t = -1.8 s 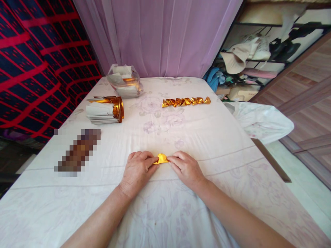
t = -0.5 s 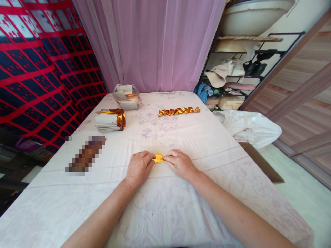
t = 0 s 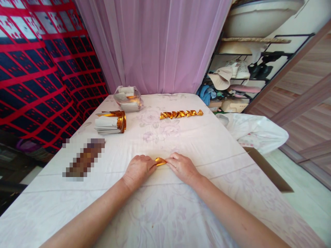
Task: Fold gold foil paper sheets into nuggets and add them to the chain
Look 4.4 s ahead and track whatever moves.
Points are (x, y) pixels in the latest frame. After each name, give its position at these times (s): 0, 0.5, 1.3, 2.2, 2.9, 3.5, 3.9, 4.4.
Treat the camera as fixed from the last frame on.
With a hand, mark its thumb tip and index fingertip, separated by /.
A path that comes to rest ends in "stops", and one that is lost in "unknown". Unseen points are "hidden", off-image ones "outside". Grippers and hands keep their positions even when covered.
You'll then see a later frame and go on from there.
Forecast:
gold foil nugget: (160, 162) (158, 143) (158, 137) stops
left hand: (156, 165)/(155, 167) (150, 145)/(152, 147) (152, 141)/(153, 143) (154, 142)/(155, 143) stops
right hand: (168, 162)/(165, 163) (166, 144)/(163, 148) (164, 140)/(162, 143) (164, 140)/(164, 144) stops

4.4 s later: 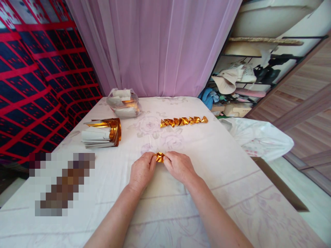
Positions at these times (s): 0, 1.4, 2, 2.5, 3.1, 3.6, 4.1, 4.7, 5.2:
gold foil nugget: (160, 157) (203, 126) (206, 127) stops
smartphone: (66, 185) (66, 185) (66, 185) (66, 185) (68, 180) (64, 178) (64, 183) (52, 186) (46, 184)
left hand: (154, 157)/(156, 158) (148, 152)/(150, 155) (149, 154)/(151, 156) (141, 156)/(143, 154) (83, 174)/(69, 170) (70, 169)/(72, 163) (51, 173)/(80, 163) (35, 177)/(71, 163) (43, 174)/(65, 165)
right hand: (166, 157)/(166, 162) (206, 129)/(206, 132) (205, 131)/(208, 135) (181, 147)/(182, 152) (181, 150)/(182, 154) stops

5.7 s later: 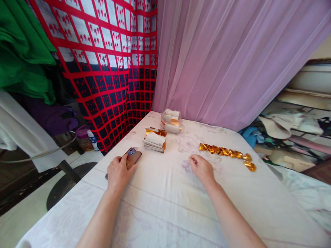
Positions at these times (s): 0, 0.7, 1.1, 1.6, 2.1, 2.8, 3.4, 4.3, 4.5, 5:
gold foil sheet with white back: hidden hidden (155, 140) (155, 141) (168, 154) (193, 179) (192, 189) (189, 191) (189, 194) (194, 208)
left hand: (133, 163)/(126, 154) (135, 162)/(132, 155) (137, 161)/(137, 154) (138, 162)/(138, 154) (138, 162)/(139, 155) (182, 189)/(171, 166) (185, 176)/(183, 168) (183, 178)/(185, 174) (184, 183)/(190, 182) (182, 204)/(193, 205)
right hand: (191, 159)/(188, 160) (162, 138)/(162, 141) (160, 137)/(162, 142) (158, 140)/(163, 141) unknown

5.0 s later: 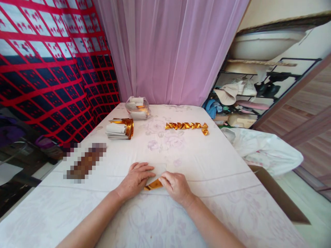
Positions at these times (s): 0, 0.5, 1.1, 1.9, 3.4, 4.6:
left hand: (145, 178)/(155, 176) (142, 187)/(156, 177) (151, 174)/(151, 160) (154, 171)/(155, 165) (154, 166)/(150, 168) (154, 165)/(149, 168)
right hand: (160, 176)/(161, 181) (161, 179)/(160, 185) (160, 166)/(161, 170) (164, 169)/(163, 169) (168, 168)/(165, 170) (169, 167)/(165, 170)

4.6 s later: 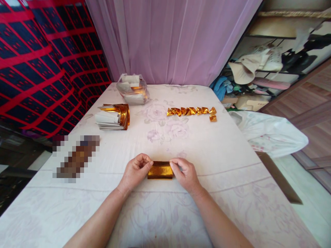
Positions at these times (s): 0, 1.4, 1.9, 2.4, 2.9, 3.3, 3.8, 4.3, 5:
left hand: (155, 163)/(150, 165) (154, 160)/(155, 158) (156, 160)/(160, 161) (159, 167)/(161, 161) (159, 167)/(161, 160) (158, 167)/(161, 160) (158, 167)/(160, 160) (158, 167)/(161, 160) (169, 171)/(162, 161)
right hand: (172, 163)/(168, 166) (173, 158)/(171, 161) (175, 158)/(173, 158) (177, 160)/(170, 161) (166, 164)/(165, 166) (168, 170)/(167, 172) (175, 174)/(174, 175) (175, 166)/(170, 166) (174, 171)/(170, 162)

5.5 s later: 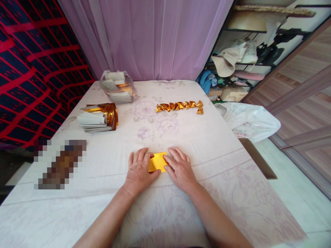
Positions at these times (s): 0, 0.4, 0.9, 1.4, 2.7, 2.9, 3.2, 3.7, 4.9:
left hand: (156, 169)/(154, 157) (150, 171)/(153, 158) (146, 172)/(153, 158) (144, 172)/(152, 158) (145, 171)/(153, 156) (145, 172)/(152, 155) (145, 172)/(152, 155) (156, 184)/(162, 172) (149, 183)/(155, 173)
right hand: (167, 165)/(163, 157) (167, 165)/(163, 157) (163, 166)/(162, 157) (164, 169)/(164, 156) (158, 172)/(157, 154) (147, 181)/(150, 158) (157, 179)/(159, 157) (157, 180)/(161, 158) (168, 177)/(164, 170)

